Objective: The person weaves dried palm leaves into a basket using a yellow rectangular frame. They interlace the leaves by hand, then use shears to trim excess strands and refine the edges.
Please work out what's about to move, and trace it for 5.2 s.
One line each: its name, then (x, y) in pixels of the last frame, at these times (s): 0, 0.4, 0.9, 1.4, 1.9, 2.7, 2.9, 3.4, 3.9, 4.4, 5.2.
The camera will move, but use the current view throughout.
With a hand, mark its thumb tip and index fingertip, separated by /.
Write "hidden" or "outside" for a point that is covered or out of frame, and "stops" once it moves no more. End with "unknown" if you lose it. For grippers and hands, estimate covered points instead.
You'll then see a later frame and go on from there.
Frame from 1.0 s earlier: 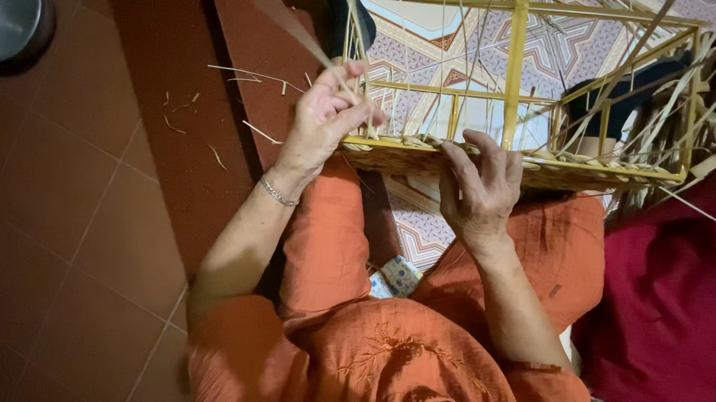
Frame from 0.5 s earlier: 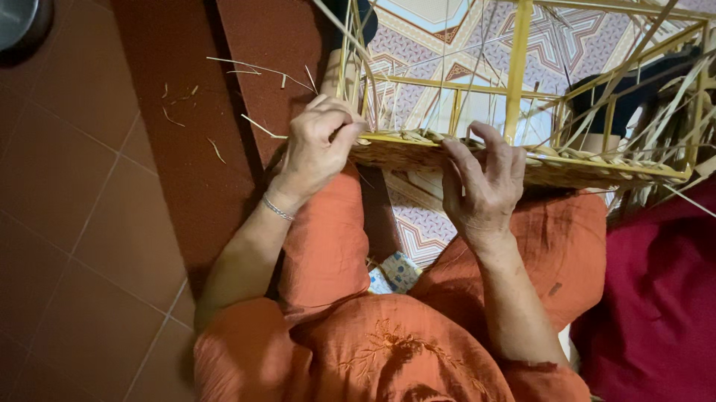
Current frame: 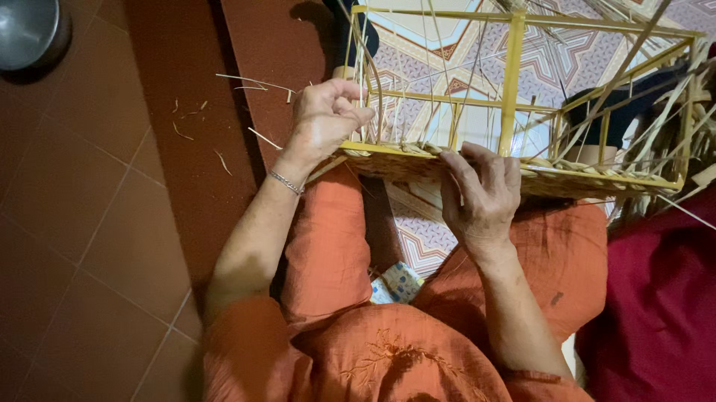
yellow rectangular basket frame with woven palm leaves: (512, 109) (512, 110) (509, 109) (504, 119) (551, 145) (505, 179) (495, 184) (485, 176) (492, 170) (501, 156) (507, 132)
left hand: (367, 111)/(359, 96) (371, 111)/(364, 87) (350, 122)/(339, 99) (429, 171)/(449, 138) (490, 204)/(518, 195) (522, 266)/(550, 248) (521, 271)/(540, 254) (525, 258)/(542, 241) (523, 254)/(535, 242) (536, 234)/(551, 218) (573, 187)/(568, 177)
right hand: (450, 167)/(447, 150) (448, 171)/(447, 150) (456, 160)/(462, 142) (466, 144)/(478, 136) (595, 223)/(618, 217) (557, 266)/(570, 260) (547, 269)/(559, 263) (534, 269)/(535, 271) (560, 246)/(562, 246) (582, 162)/(584, 162) (636, 199)/(658, 190)

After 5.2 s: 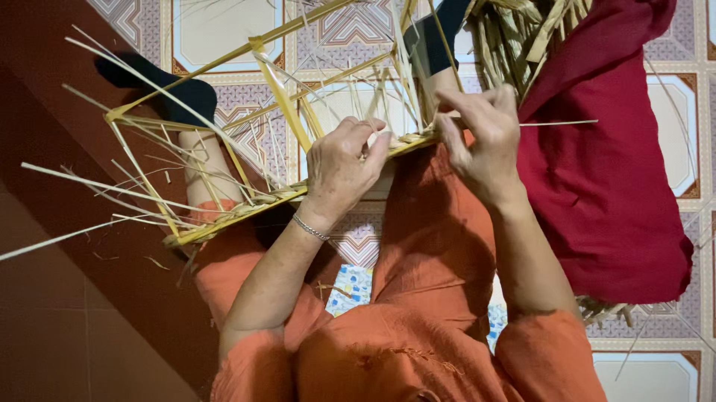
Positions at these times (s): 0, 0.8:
right hand: (444, 113)/(449, 98) (472, 77)/(463, 69)

